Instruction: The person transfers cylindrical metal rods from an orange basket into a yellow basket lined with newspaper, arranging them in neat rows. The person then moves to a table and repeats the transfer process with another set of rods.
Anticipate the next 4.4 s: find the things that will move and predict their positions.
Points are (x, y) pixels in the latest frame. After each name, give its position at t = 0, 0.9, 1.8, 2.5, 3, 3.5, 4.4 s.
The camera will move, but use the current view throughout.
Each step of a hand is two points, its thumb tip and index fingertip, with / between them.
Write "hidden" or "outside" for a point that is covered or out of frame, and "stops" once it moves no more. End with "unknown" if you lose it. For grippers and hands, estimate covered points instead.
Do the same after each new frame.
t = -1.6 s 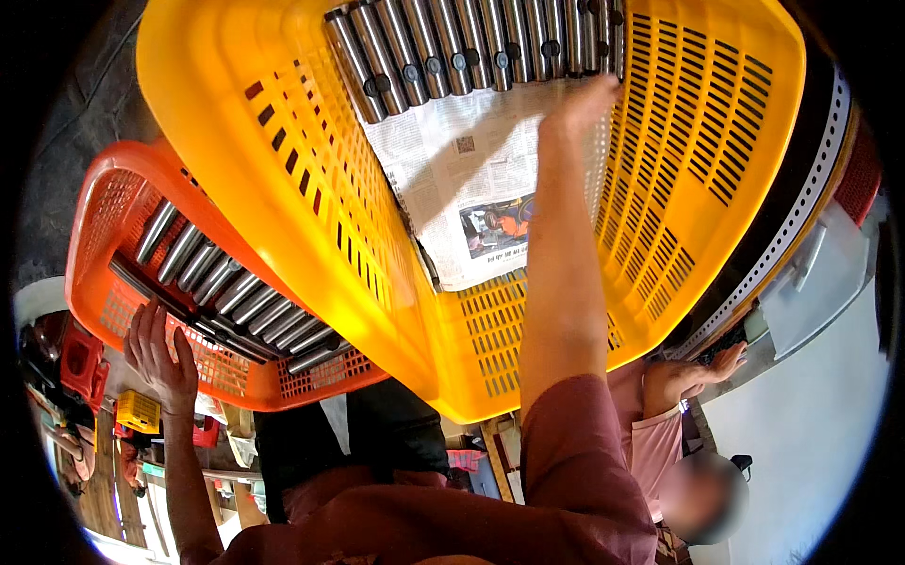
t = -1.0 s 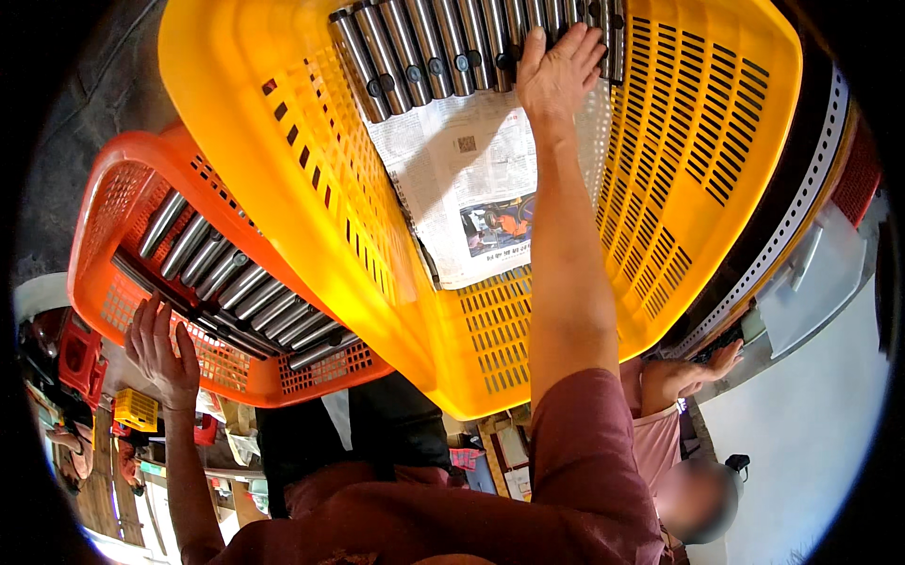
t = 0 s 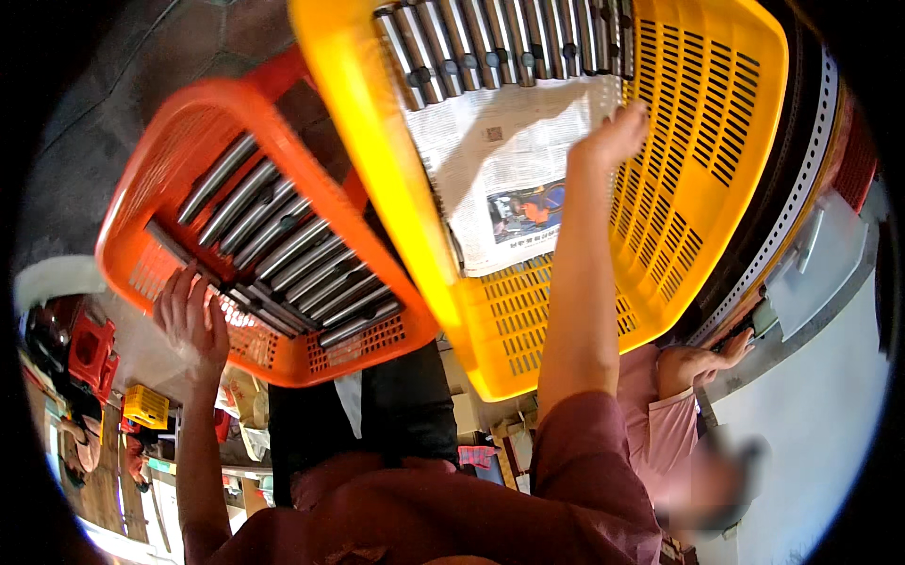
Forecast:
bunch of three steel rods: (238, 202) (219, 171) (186, 223) (470, 143) (455, 136) (460, 125) (461, 121)
left hand: (208, 295)/(201, 273) (187, 280)/(136, 273) (168, 274)/(152, 261) (157, 281)/(149, 270) stops
right hand: (642, 105)/(643, 107) (257, 150)/(209, 126) (227, 222)/(218, 192) (460, 175)/(488, 147) (443, 164)/(491, 132) (437, 153)/(476, 119) (427, 145)/(452, 138)

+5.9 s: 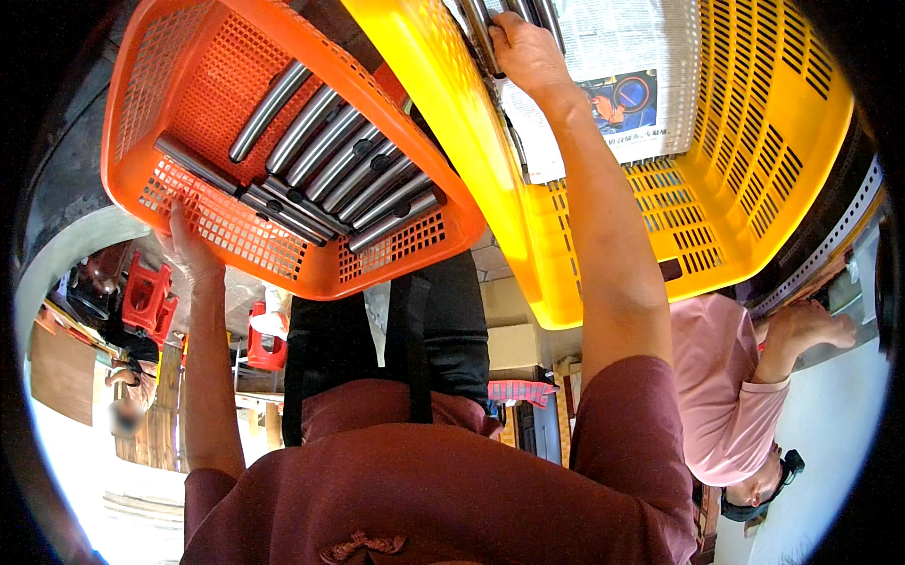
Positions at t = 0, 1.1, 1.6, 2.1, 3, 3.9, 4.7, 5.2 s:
right hand: (488, 28)/(494, 22) (484, 64)/(510, 64) (485, 67)/(508, 59) (486, 66)/(506, 56) (488, 63)/(507, 54) (498, 64)/(514, 56) (515, 73)/(537, 69) (516, 65)/(530, 57)

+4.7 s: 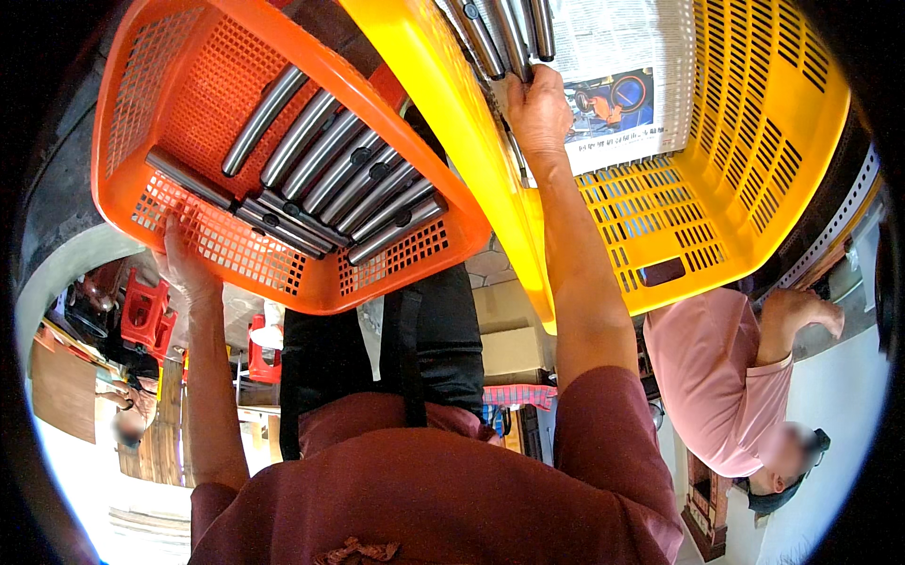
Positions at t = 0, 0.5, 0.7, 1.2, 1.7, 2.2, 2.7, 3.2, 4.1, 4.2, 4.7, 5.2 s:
bunch of three steel rods: (509, 37) (504, 34) (502, 33) (502, 32) (494, 33) (499, 21) stops
pair of steel rods: (280, 129) (280, 129) (280, 129) (280, 129) (280, 129) (280, 129) (278, 137) (235, 116) (549, 7) (542, 5) (549, 16) (549, 21)
left hand: (168, 219)/(167, 205) (169, 220)/(166, 204) (168, 220)/(166, 205) (168, 220)/(166, 205) (168, 220)/(166, 205) (177, 215)/(175, 199) (187, 200)/(173, 188) (192, 198)/(178, 186) (177, 220)/(169, 206) stops
right hand: (512, 76)/(533, 71) (511, 67)/(526, 59) (517, 64)/(530, 61) (529, 41)/(554, 34) (526, 44)/(536, 28) (614, 36)/(627, 21) (303, 121)/(249, 98) (265, 110)/(243, 88) (539, 42)/(580, 10) (542, 37)/(576, 9) (564, 36)/(580, 21) (570, 65)/(584, 58)

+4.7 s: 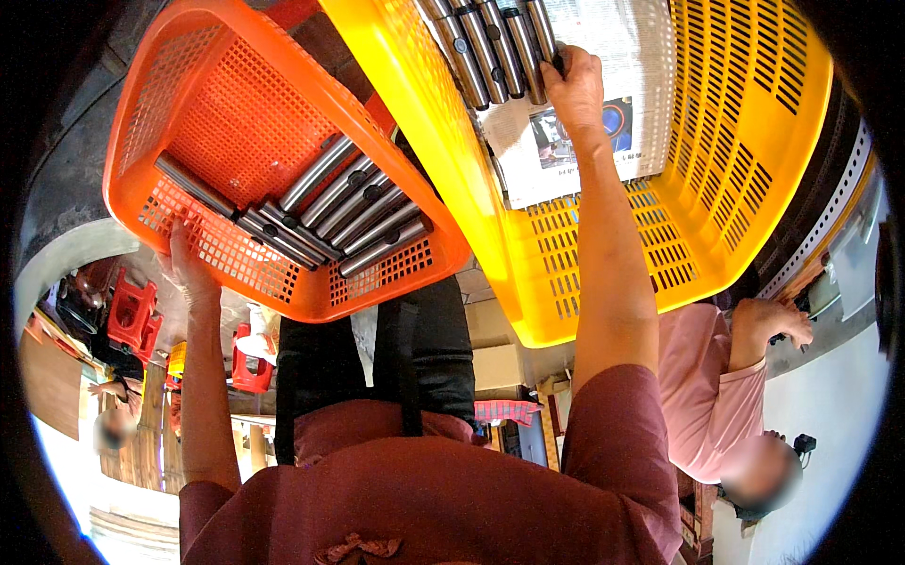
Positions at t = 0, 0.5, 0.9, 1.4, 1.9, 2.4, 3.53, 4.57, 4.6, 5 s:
pair of steel rods: (328, 181) (328, 181) (328, 181) (328, 181) (328, 181) (328, 181) (288, 130) (574, 27) (573, 27) (582, 39)
left hand: (175, 223)/(171, 209) (174, 223)/(170, 208) (173, 225)/(173, 211) (171, 227)/(169, 212) (170, 225)/(167, 212) (170, 224)/(168, 210) (193, 200)/(187, 191) (174, 223)/(170, 211) stops
right hand: (549, 66)/(564, 51) (553, 94)/(567, 87) (528, 103)/(548, 98) (542, 93)/(544, 96) (548, 88)/(548, 94) (536, 81)/(561, 81) (331, 123)/(285, 93) (567, 59)/(585, 41) (567, 55)/(586, 38) (583, 41)/(595, 35)

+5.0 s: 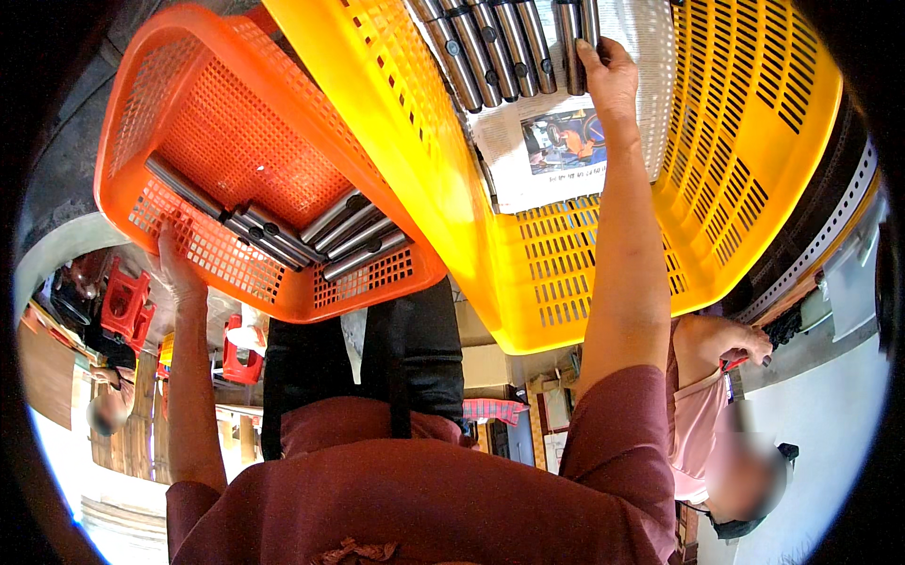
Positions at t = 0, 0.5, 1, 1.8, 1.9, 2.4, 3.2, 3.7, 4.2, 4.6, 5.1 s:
right hand: (580, 45)/(593, 39) (584, 55)/(592, 37) (590, 63)/(597, 49) (560, 74)/(580, 62) (560, 75)/(579, 60) (559, 69)/(574, 52) (584, 79)/(600, 66) (582, 82)/(594, 66) (579, 80)/(588, 67) (558, 80)/(590, 62) (519, 88)/(593, 65)

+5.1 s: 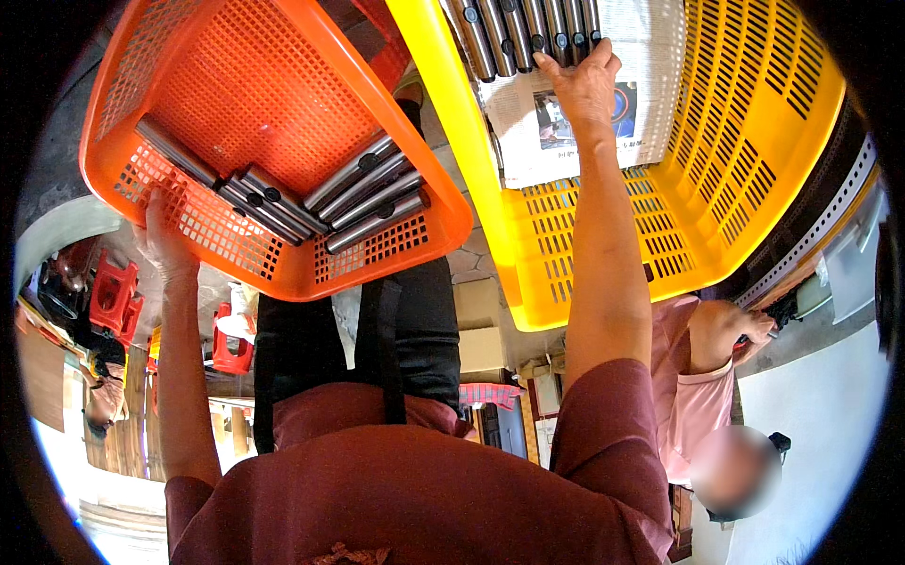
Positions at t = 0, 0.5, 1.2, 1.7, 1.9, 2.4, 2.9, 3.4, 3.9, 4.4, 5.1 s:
bunch of three steel rods: (270, 205) (270, 205) (274, 196) (273, 171) (280, 145) (268, 126) (652, 78) (618, 4) (624, 14) stops
left hand: (154, 194)/(151, 177) (153, 192)/(153, 177) (171, 173)/(158, 161) (175, 170)/(164, 161) (175, 170)/(163, 161) (175, 170)/(160, 153) (166, 182)/(157, 168) (154, 202)/(146, 187) stops
right hand: (532, 61)/(606, 44) (506, 67)/(603, 45) (285, 218)/(278, 160) (269, 203)/(260, 147) (279, 173)/(276, 122) (265, 168)/(282, 103) (624, 78)/(686, 53) (617, 16)/outside (621, 26)/(655, 23) (627, 30)/(644, 27) (642, 21)/(654, 21)

